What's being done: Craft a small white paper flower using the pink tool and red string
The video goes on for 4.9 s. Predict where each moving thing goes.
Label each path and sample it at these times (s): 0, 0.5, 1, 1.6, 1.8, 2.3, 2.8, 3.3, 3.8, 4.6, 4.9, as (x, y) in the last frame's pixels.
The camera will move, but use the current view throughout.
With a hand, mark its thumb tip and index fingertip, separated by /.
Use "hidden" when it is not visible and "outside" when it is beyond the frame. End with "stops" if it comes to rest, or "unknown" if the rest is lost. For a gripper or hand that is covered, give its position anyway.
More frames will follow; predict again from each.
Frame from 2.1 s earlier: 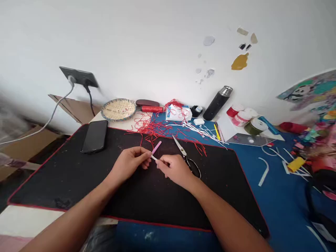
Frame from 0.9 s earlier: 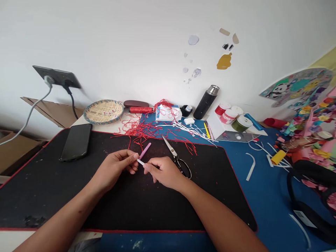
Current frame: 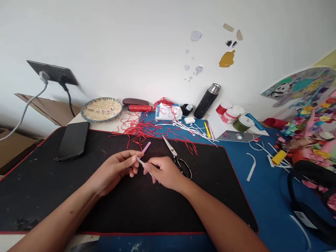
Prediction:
left hand: (139, 158)/(143, 156) (145, 160)/(141, 166) (145, 160)/(141, 166) (145, 161)/(141, 166) (145, 161)/(141, 166) (143, 159)/(142, 162) (143, 162)/(144, 159) (144, 162)/(144, 161) (142, 159)/(142, 160) (144, 161)/(142, 163) (143, 161)/(142, 163)

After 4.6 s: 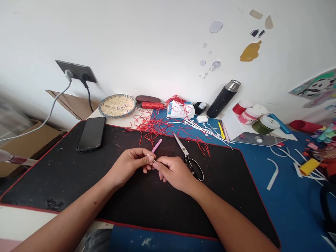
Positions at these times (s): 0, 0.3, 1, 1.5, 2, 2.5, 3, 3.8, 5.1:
left hand: (157, 158)/(155, 160) (156, 158)/(155, 160) (156, 156)/(155, 158) (154, 155)/(153, 156) (154, 154)/(152, 156) (153, 154)/(151, 156) (154, 154)/(152, 156) (155, 156)/(154, 156) (152, 156)/(156, 153)

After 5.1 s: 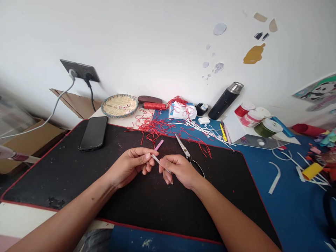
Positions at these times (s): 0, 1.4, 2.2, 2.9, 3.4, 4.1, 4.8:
left hand: (154, 156)/(158, 153) (154, 157)/(153, 158) (158, 161)/(158, 159) (159, 162)/(158, 164) (159, 161)/(158, 165) (160, 159)/(159, 165) (158, 158)/(159, 163)

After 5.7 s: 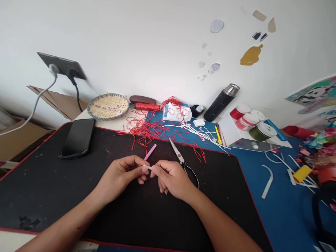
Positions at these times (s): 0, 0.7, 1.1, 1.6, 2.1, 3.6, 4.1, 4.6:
white paper strip: (150, 168) (149, 167) (149, 168) (150, 169) (147, 172) (143, 168) (143, 169) (143, 172)
left hand: (151, 169)/(149, 170) (147, 165)/(147, 169) (148, 167)/(147, 169) (151, 167)/(150, 167) (148, 168)/(148, 165) (143, 160)/(145, 158) (144, 162)/(146, 159) (146, 164)/(147, 163)
right hand: (152, 166)/(151, 177) (152, 169)/(149, 174) (152, 172)/(145, 170) (152, 170)/(147, 170) (147, 173)/(149, 181) (143, 182)/(142, 175) (148, 177)/(143, 171) (148, 176)/(143, 172)

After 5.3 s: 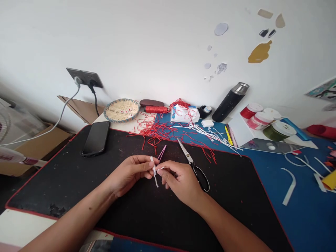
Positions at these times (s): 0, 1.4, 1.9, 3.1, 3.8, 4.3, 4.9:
white paper strip: (155, 171) (157, 173) (158, 174) (158, 174) (158, 176) (155, 179) (154, 180)
left hand: (157, 163)/(159, 162) (159, 166)/(161, 164) (161, 169)/(163, 164) (161, 169)/(162, 165) (161, 169)/(164, 165) (160, 171)/(165, 154) (160, 172)/(164, 157)

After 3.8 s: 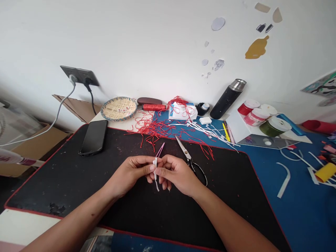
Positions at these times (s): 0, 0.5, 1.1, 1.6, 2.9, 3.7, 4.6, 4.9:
white paper strip: (156, 173) (153, 176) (152, 177) (147, 176) (158, 164) (159, 164) (156, 164) (155, 165)
left hand: (159, 166)/(163, 162) (158, 168)/(163, 151) (159, 169)/(163, 155) (158, 165)/(163, 157) (158, 161)/(156, 165) (159, 163)/(157, 164) (158, 164)/(155, 166) (156, 160)/(154, 166)
right hand: (153, 169)/(158, 170) (153, 172)/(158, 170) (153, 172)/(157, 169) (156, 165)/(158, 169) (156, 166)/(156, 165) (157, 165)/(156, 165) (158, 162)/(157, 168) (158, 163)/(158, 168)

